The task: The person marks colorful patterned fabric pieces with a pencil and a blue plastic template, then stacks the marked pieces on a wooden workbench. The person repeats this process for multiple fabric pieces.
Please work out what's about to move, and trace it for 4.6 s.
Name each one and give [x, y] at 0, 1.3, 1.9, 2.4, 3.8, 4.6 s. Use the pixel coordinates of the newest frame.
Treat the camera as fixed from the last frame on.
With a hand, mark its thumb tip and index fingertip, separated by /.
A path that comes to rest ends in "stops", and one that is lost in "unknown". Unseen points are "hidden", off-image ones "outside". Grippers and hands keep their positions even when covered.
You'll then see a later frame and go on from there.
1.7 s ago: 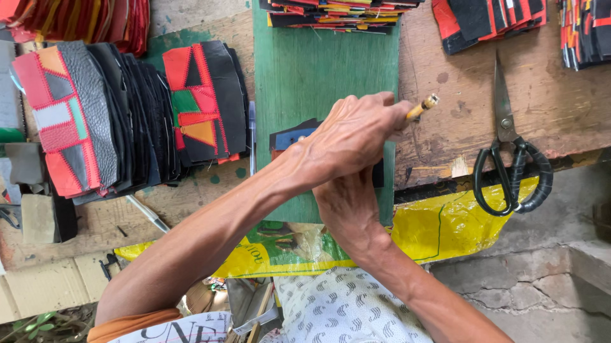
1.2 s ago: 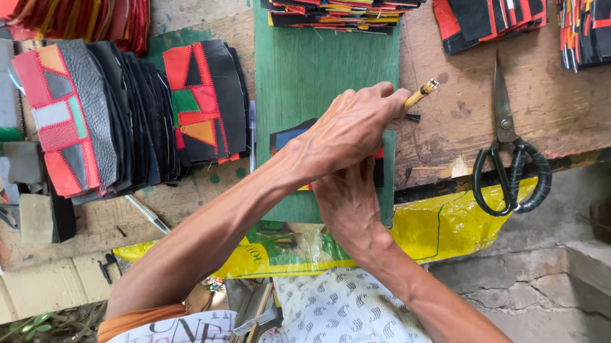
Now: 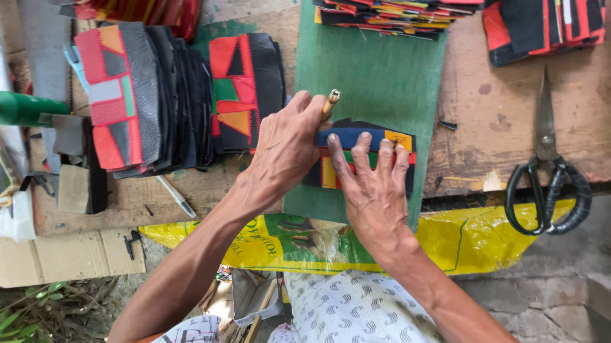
yellow pencil: [328, 106] [301, 137] [287, 125] [305, 127] [415, 122] [270, 121]
blue template with yellow tip: [361, 139] [357, 142] [358, 142] [361, 141] [332, 134] [390, 115]
left hand: [329, 135]/[319, 113] [307, 142]/[308, 134] [306, 137]/[305, 131] [318, 139]/[317, 131] [394, 143]/[407, 129] [299, 126]/[301, 125]
right hand: [357, 179]/[335, 141] [356, 179]/[332, 140] [357, 181]/[333, 142] [357, 179]/[335, 141] [343, 188]/[342, 152] [407, 131]/[421, 118]

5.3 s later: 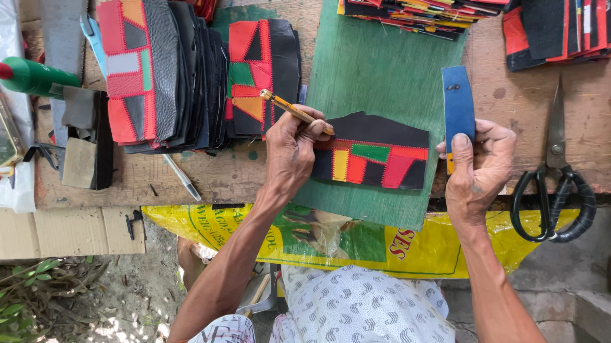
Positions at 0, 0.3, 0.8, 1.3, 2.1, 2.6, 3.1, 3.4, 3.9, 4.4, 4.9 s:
yellow pencil: [296, 111] [298, 113] [328, 127] [385, 115] [436, 151] [306, 199] [318, 137] [317, 148] [321, 135] [331, 149] [335, 151]
blue template with yellow tip: [458, 116] [457, 117] [458, 119] [468, 119] [475, 132] [470, 137] stops
colorful patchwork fabric piece: [369, 152] [369, 152] [369, 152] [369, 152] [369, 152] [362, 165] [354, 177] [351, 194] [353, 178] [359, 187] [367, 188]
large black-handled scissors: [556, 165] [556, 165] [556, 165] [556, 165] [556, 165] [556, 165] [571, 167] [589, 206] [432, 232] [417, 230] [419, 230]
left hand: [320, 122]/[320, 119] [322, 122]/[322, 119] [338, 132]/[336, 126] [402, 131]/[406, 126] [411, 165]/[423, 147] [325, 203]/[327, 192] [368, 164]/[374, 149] [364, 173]/[377, 158] [364, 164]/[373, 155] [372, 177]/[380, 166] [377, 180]/[383, 169]
right hand: [459, 135]/[471, 131] [458, 134]/[471, 131] [459, 134]/[470, 133] [464, 135]/[476, 127] [476, 143]/[494, 128] [407, 154]/[415, 131] [553, 210]/[604, 180] [539, 255]/[560, 220] [410, 272]/[403, 253] [394, 247]/[395, 247] [402, 249]/[399, 249]

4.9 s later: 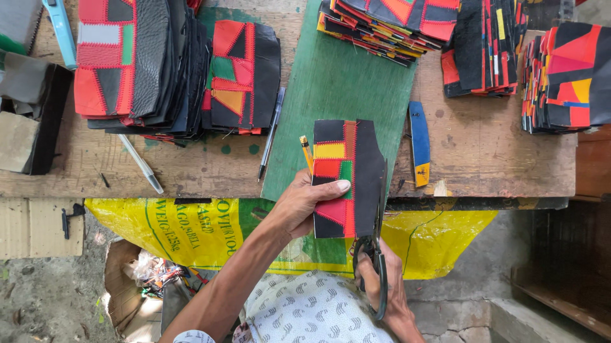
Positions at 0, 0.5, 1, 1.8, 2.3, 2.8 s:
yellow pencil: [308, 158] [311, 161] [322, 171] [324, 167] [319, 144] [327, 158]
colorful patchwork fabric piece: [347, 178] [350, 181] [355, 203] [360, 198] [317, 195] [317, 204]
large black-handled scissors: [376, 238] [375, 240] [382, 250] [383, 245] [390, 244] [389, 247]
left hand: [346, 184]/[350, 177] [347, 191]/[353, 183] [350, 212]/[357, 199] [358, 197]/[363, 187] [312, 194]/[332, 177] [312, 205]/[327, 190]
right hand: [363, 255]/[359, 256] [356, 253]/[356, 261] [363, 261]/[360, 268] [360, 251]/[358, 253] [366, 278]/[372, 260] [368, 272]/[375, 258]

